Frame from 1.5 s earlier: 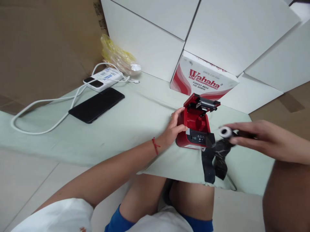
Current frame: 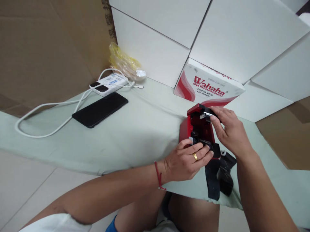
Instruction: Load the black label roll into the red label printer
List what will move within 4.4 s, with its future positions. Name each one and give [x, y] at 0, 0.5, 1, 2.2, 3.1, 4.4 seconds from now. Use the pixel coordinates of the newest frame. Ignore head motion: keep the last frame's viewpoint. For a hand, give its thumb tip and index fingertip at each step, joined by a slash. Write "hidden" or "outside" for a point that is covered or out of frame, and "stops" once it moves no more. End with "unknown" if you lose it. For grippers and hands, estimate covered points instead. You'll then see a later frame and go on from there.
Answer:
red and black label printer: [199, 131] [202, 135] [200, 137] [199, 138] [200, 136] [196, 131]
black label roll: [228, 160] [228, 160] [228, 160] [228, 160] [258, 174] [201, 139]
black label roll: [198, 134] hidden hidden [235, 140] [212, 164] [212, 164]
left hand: [200, 161]/[213, 154] [192, 147]/[196, 126] [193, 141]/[189, 110] [190, 136]/[190, 115] [191, 130]/[190, 115] [196, 162]/[207, 160]
right hand: [212, 116]/[207, 108] [219, 149]/[201, 137] [218, 168]/[207, 157] [238, 143]/[231, 139] [257, 173]/[241, 159] [196, 128]/[191, 124]

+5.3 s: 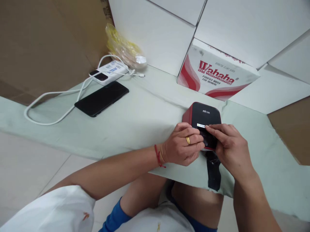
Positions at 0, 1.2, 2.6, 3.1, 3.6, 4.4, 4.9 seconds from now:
black label roll: hidden hidden [247, 154] [233, 152] stops
black label roll: [214, 157] [214, 157] [214, 157] [224, 141] [255, 138] [200, 125] [200, 125]
left hand: [198, 149]/[203, 149] [196, 134]/[190, 98] [191, 121]/[192, 107] [192, 120]/[193, 110] [191, 122]/[193, 111] [203, 149]/[209, 142] [203, 149]/[209, 144]
right hand: [221, 137]/[203, 128] [207, 161]/[198, 146] [251, 152]/[251, 148] [221, 140]/[217, 134] [247, 141]/[243, 132] [213, 113]/[208, 106] [222, 128]/[207, 121]

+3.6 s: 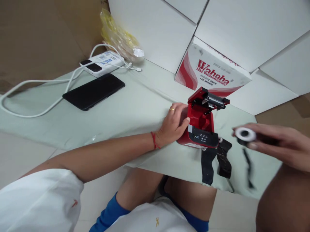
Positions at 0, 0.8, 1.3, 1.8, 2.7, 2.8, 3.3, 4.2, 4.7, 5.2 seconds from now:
red and black label printer: [200, 125] [197, 121] [199, 120] [201, 121] [198, 124] [197, 124] [198, 125] [194, 121] [193, 124] [198, 126]
black label roll: [247, 135] [197, 122] [197, 122] [197, 122] [197, 122] [197, 122] [197, 122] [197, 122] [197, 119] [202, 129]
left hand: [189, 119]/[190, 109] [199, 145]/[205, 139] [199, 145]/[205, 141] [197, 143]/[206, 141] [189, 130]/[190, 97] [190, 129]/[192, 98] [189, 126]/[193, 104] [189, 121]/[188, 102] [189, 124]/[188, 98] [190, 123]/[189, 98]
right hand: [239, 138]/[236, 130] [210, 110]/[205, 104] [218, 125]/[204, 118] [217, 135]/[201, 124] [212, 157]/[199, 147] [212, 156]/[200, 147] [148, 143]/[148, 143] [197, 129]/[191, 124] [198, 123]/[195, 118] unknown

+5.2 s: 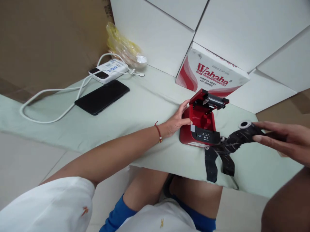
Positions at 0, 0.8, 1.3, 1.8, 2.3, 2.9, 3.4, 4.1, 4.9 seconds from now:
black label roll: [227, 161] [227, 161] [238, 144] [218, 125] [200, 119] [206, 128] hidden hidden [207, 120]
black label roll: [204, 128] [217, 151] stops
left hand: [193, 123]/[190, 99] [195, 122]/[188, 97] [195, 126]/[191, 99] [195, 128]/[190, 100] [194, 127]/[193, 102] [198, 148]/[205, 141] [195, 130]/[198, 112] [190, 128]/[190, 100] [192, 126]/[189, 105]

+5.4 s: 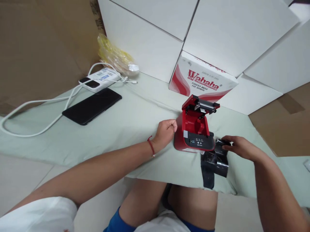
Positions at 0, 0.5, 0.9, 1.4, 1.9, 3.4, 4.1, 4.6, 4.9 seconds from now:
red and black label printer: [195, 130] [195, 130] [195, 130] [195, 130] [191, 125] [195, 131] stops
black label roll: [222, 146] [219, 144] [218, 140] [253, 159] [195, 124] hidden hidden hidden [193, 127]
left hand: [172, 131]/[174, 133] [174, 131]/[176, 133] [174, 131]/[177, 133] [174, 127]/[180, 126] [200, 160]/[208, 148] [205, 157]/[210, 153] [189, 134]/[188, 109] [186, 134]/[181, 104] [183, 135]/[181, 104]
right hand: [224, 146]/[222, 143] [228, 140]/[225, 140] [218, 142]/[217, 136] [242, 149]/[239, 140] [198, 124]/[194, 119] [207, 128]/[198, 121] [200, 146]/[194, 140] [207, 158]/[201, 156] [207, 156]/[202, 154]

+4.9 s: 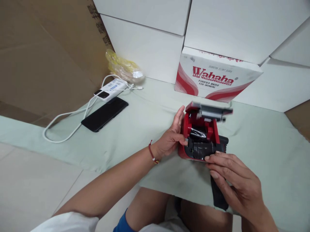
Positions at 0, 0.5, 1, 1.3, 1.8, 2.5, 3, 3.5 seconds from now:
black label roll: [199, 133] [200, 130] [255, 154] [235, 165] stops
black label roll: [223, 142] [223, 142] [223, 142] [223, 142] [228, 145] [202, 126] [199, 129] [198, 132]
left hand: [187, 142]/[184, 107] [186, 140]/[187, 109] [187, 141]/[187, 110] [187, 140]/[185, 109] [187, 142]/[189, 114] [188, 140]/[188, 111] [199, 152]/[204, 135] [198, 164]/[214, 159]
right hand: [214, 171]/[205, 170] [202, 131]/[198, 128] [259, 155]/[252, 147] [241, 150]/[237, 146] [223, 143]/[216, 136] [208, 129]/[202, 120] [201, 128]/[197, 121] [214, 107]/[210, 95]

